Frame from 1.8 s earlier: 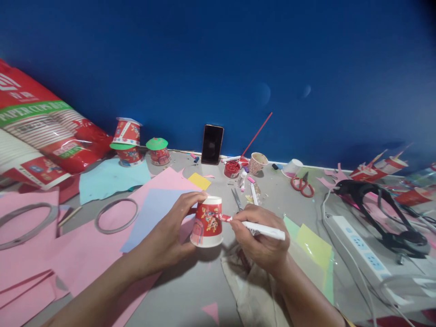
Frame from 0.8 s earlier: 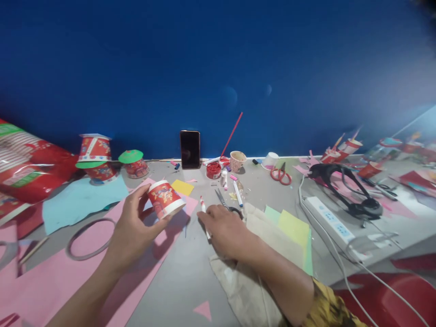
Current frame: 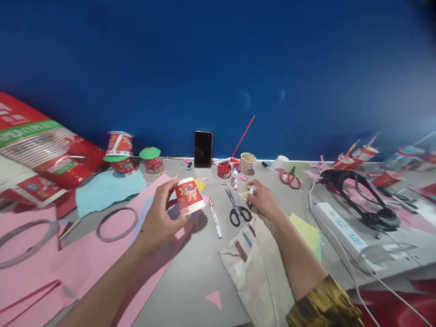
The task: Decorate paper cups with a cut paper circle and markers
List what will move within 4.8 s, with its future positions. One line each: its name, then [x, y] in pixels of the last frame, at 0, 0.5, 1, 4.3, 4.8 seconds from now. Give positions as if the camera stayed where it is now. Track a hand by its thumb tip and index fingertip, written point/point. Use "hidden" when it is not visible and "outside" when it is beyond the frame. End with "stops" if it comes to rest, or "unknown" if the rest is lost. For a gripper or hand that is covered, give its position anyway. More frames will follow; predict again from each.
red and white paper cup: [189, 196] [190, 206] [198, 215] hidden hidden
white marker with blue end: [251, 193] [236, 197] [247, 210] hidden hidden
left hand: [189, 208]/[182, 182] [187, 215]/[186, 187] [191, 222]/[199, 195] unknown
right hand: [250, 195]/[248, 188] [233, 199]/[229, 195] [237, 209]/[238, 209] unknown

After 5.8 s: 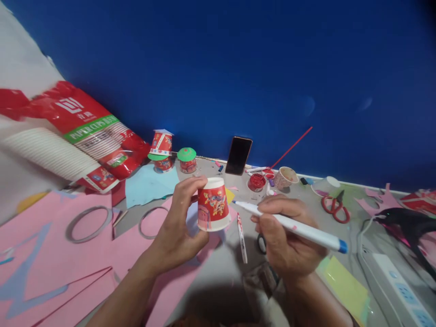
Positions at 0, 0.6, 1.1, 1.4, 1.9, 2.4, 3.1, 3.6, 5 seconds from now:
red and white paper cup: [213, 204] [217, 217] [217, 213] [218, 214] [218, 217] [219, 218] [221, 221] [219, 221] [223, 229]
white marker with blue end: [290, 225] [274, 233] [274, 227] [271, 235] [266, 240] [263, 242] [269, 246] [273, 245] [286, 230]
left hand: [203, 222]/[210, 184] [205, 230]/[217, 193] [203, 230]/[215, 191] [205, 227]/[218, 194] [207, 226]/[220, 196] [209, 228]/[222, 199] [209, 230]/[221, 201] [206, 231]/[220, 202] [209, 246]/[218, 201]
right hand: [259, 217]/[258, 214] [247, 216]/[242, 221] [246, 216]/[243, 222] [242, 218]/[237, 226] [235, 222]/[232, 228] [235, 224]/[232, 230] [243, 228]/[236, 234] [248, 226]/[240, 233] [262, 217]/[257, 228]

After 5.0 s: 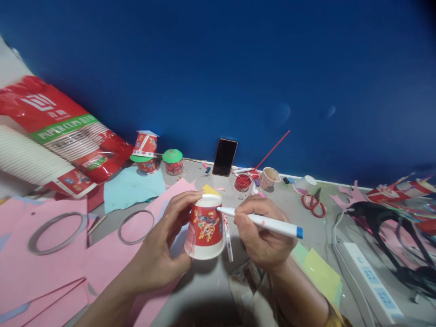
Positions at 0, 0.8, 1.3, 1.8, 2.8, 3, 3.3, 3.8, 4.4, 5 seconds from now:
red and white paper cup: [206, 227] [203, 225] [201, 223] [200, 225] [199, 222] [200, 221] [200, 221] [201, 224] stops
white marker with blue end: [260, 221] [256, 229] [249, 235] [242, 234] [234, 254] [234, 255] [234, 255] [239, 256] [254, 246] [245, 249]
left hand: [193, 246]/[201, 199] [195, 240]/[197, 198] [190, 237]/[203, 203] [189, 239]/[205, 204] [188, 234]/[199, 199] [189, 233]/[198, 199] [189, 232]/[199, 199] [189, 235]/[199, 200] [186, 242]/[196, 199] [191, 235]/[206, 204]
right hand: [240, 211]/[235, 221] [237, 219]/[233, 231] [229, 222]/[222, 231] [223, 223]/[215, 231] [214, 238]/[210, 240] [213, 241]/[210, 242] [215, 241]/[210, 244] [219, 238]/[214, 243] [233, 229]/[226, 238] [224, 233]/[218, 241]

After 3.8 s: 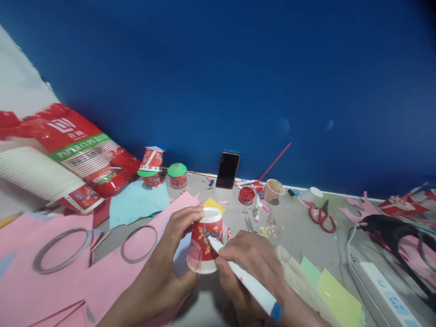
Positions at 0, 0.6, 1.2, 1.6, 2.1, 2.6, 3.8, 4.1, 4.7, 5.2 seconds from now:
red and white paper cup: [205, 241] [205, 242] [208, 242] [207, 243] [208, 247] stops
white marker with blue end: [245, 277] [261, 266] [251, 270] [257, 264] [264, 256] [263, 256] [260, 256] [253, 254] stops
left hand: [193, 252]/[204, 216] [190, 260]/[200, 215] [195, 253]/[210, 220] [192, 259]/[208, 219] [194, 264]/[206, 220] [197, 260]/[212, 222] [191, 262]/[212, 223] [193, 266]/[214, 226] stops
right hand: [224, 257]/[219, 263] [238, 247]/[232, 257] [229, 252]/[224, 260] [236, 245]/[229, 257] [244, 240]/[238, 253] [243, 241]/[236, 252] [240, 242]/[235, 254] [233, 241]/[227, 252] [231, 243]/[226, 257] [235, 241]/[230, 254]

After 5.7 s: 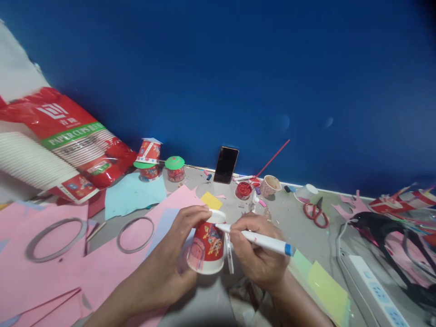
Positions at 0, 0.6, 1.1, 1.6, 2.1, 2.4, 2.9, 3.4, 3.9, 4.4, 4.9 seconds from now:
white marker with blue end: [253, 238] [259, 240] [266, 233] [267, 233] [266, 237] [267, 241] [266, 242] [262, 248] [269, 247] [255, 247] [249, 249]
left hand: [193, 256]/[212, 216] [193, 256]/[212, 217] [194, 263]/[206, 216] [192, 265]/[205, 216] [195, 268]/[206, 216] [197, 267]/[205, 215] [193, 265]/[203, 214] [191, 256]/[206, 213] [192, 259]/[208, 214] [192, 262]/[214, 222] [192, 262]/[214, 220]
right hand: [237, 228]/[231, 237] [240, 228]/[235, 239] [247, 225]/[243, 235] [248, 224]/[244, 234] [247, 228]/[243, 241] [246, 230]/[243, 241] [245, 233]/[242, 246] [241, 239]/[236, 249] [245, 236]/[240, 248] [236, 235]/[228, 243] [229, 239]/[224, 251]

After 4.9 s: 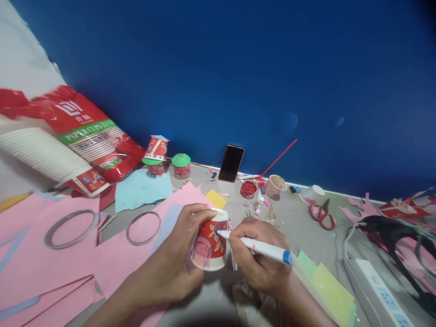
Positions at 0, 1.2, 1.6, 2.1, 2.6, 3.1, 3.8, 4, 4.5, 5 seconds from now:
red and white paper cup: [211, 240] [213, 241] [214, 240] [214, 241] [214, 242] [215, 241] [215, 225] [208, 212] [223, 216] [219, 268]
white marker with blue end: [255, 245] [270, 236] [264, 234] [267, 234] [275, 231] [271, 234] [274, 231] [257, 231] [259, 213] [241, 222]
left hand: [198, 256]/[220, 216] [197, 253]/[216, 214] [200, 252]/[215, 211] [200, 255]/[214, 211] [205, 255]/[214, 211] [204, 253]/[215, 211] [208, 245]/[202, 200] [207, 234]/[190, 193] [195, 229]/[190, 196] [196, 278]/[225, 220]
right hand: [235, 235]/[229, 246] [252, 224]/[245, 235] [247, 222]/[241, 232] [251, 222]/[245, 233] [257, 220]/[250, 232] [253, 224]/[249, 239] [254, 221]/[248, 218] [241, 223]/[239, 217] [246, 205]/[241, 204] [221, 237]/[221, 235]

